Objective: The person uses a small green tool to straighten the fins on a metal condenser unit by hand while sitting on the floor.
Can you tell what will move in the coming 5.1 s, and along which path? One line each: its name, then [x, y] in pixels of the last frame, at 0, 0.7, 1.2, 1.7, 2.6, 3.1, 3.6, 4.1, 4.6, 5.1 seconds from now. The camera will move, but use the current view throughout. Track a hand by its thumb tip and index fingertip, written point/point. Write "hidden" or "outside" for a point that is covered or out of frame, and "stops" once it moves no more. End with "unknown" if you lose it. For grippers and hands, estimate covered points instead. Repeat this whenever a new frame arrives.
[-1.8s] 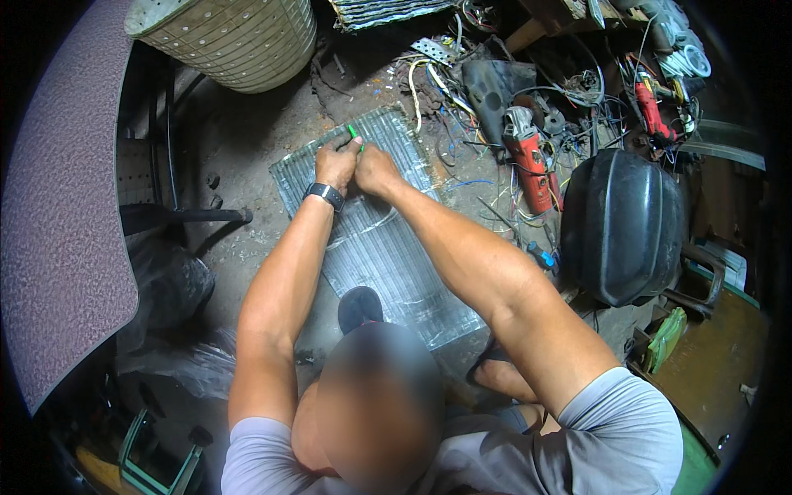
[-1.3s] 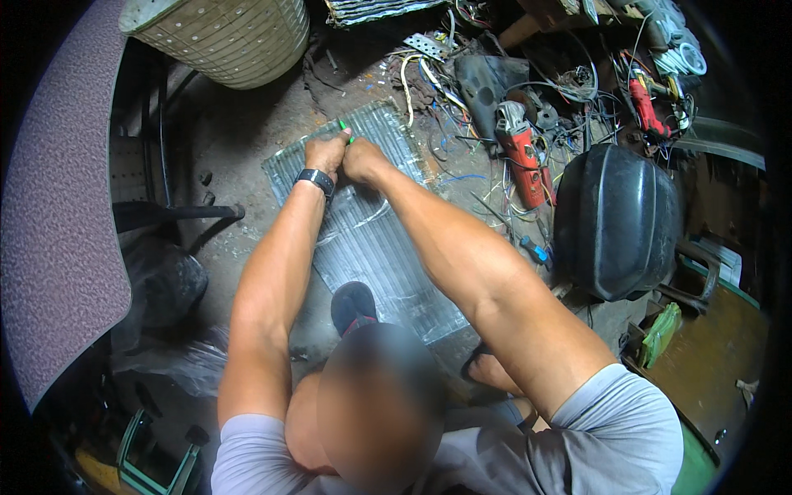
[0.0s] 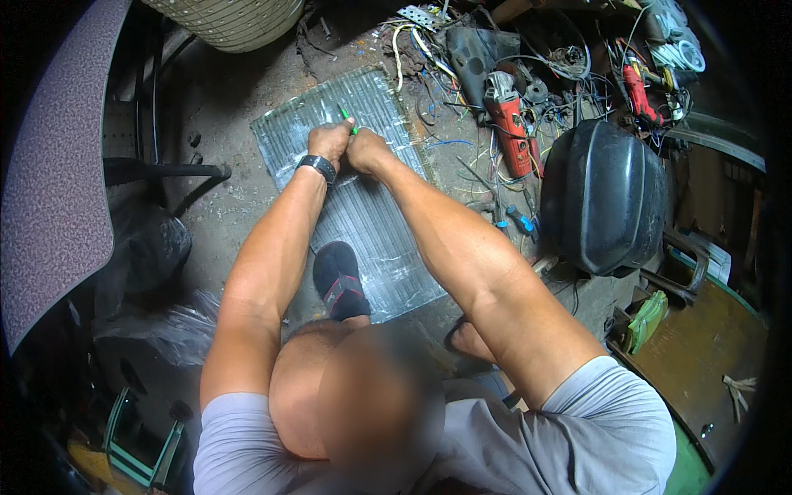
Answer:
small green utility knife: [349, 123] [355, 138] [362, 152] [368, 169] [380, 196] [385, 206] [384, 209] [385, 207] [386, 218] [400, 236]
left hand: [353, 121]/[353, 133] [359, 136]/[358, 146] [367, 152]/[367, 163] [370, 168]/[369, 177] [384, 195]/[382, 204] [388, 206]/[387, 215] [370, 215]/[355, 217] [388, 205]/[386, 209] [388, 217]/[386, 220] [404, 236]/[402, 239]
right hand: [346, 143]/[354, 145] [355, 157]/[365, 158] [362, 173]/[372, 173] [369, 188]/[378, 188] [380, 214]/[389, 213] [385, 228]/[394, 225] [382, 227]/[390, 224] [386, 235]/[393, 225] [386, 250]/[395, 236] [397, 264]/[405, 251]

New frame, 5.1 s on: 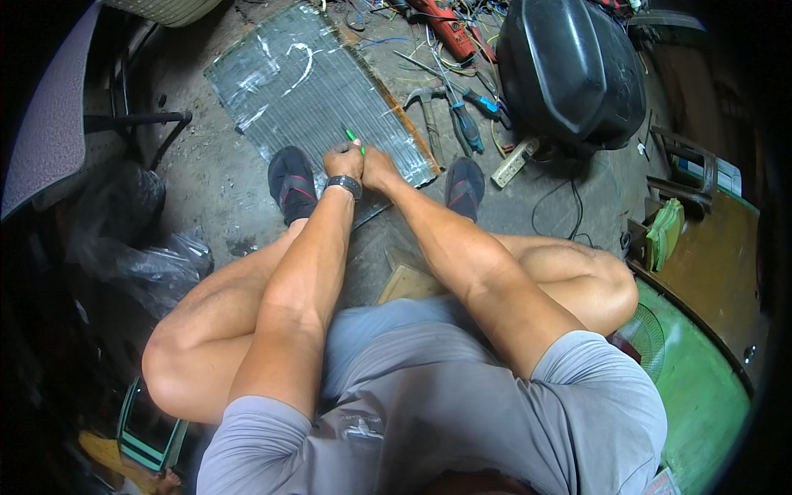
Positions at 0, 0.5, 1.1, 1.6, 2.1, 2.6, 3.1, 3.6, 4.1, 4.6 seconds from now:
small green utility knife: [355, 140] [364, 157] [372, 170] [382, 187] [386, 195] [400, 205] [417, 221] [395, 169] [290, 80] [262, 35]
left hand: [358, 139]/[359, 144] [365, 156]/[362, 161] [376, 169]/[373, 174] [387, 186]/[384, 191] [391, 195]/[386, 200] [404, 204]/[396, 210] [420, 221]/[401, 224] [400, 172]/[382, 174] [291, 85]/[290, 92] [265, 35]/[264, 43]
right hand: [358, 169]/[365, 157] [368, 187]/[373, 173] [380, 199]/[384, 185] [390, 205]/[394, 201] [393, 213]/[397, 208] [404, 224]/[409, 218] [420, 238]/[422, 235] [392, 187]/[398, 180] [290, 96]/[303, 95] [262, 47]/[276, 47]

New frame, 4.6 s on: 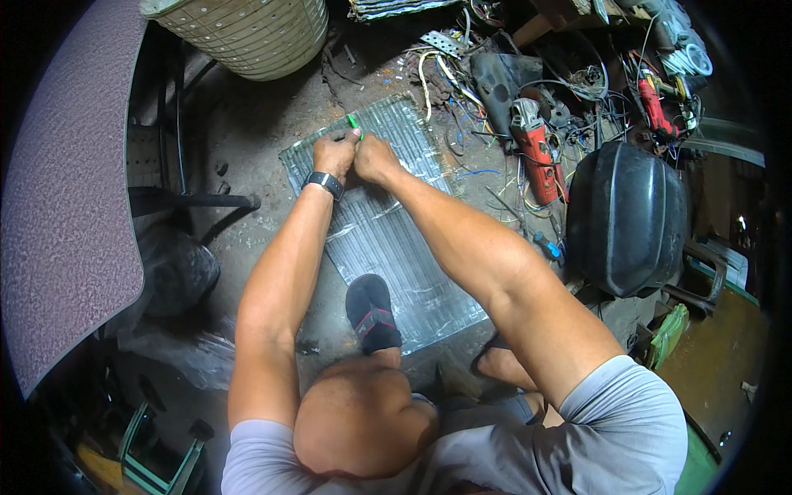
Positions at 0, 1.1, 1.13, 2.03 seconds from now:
small green utility knife: [355, 126] [358, 130] [359, 131] [361, 147]
left hand: [360, 131]/[354, 135] [363, 130]/[356, 141] [363, 130]/[356, 141] [363, 144]/[362, 156]
right hand: [356, 145]/[367, 145] [359, 161]/[366, 157] [359, 161]/[366, 157] [367, 171]/[374, 167]

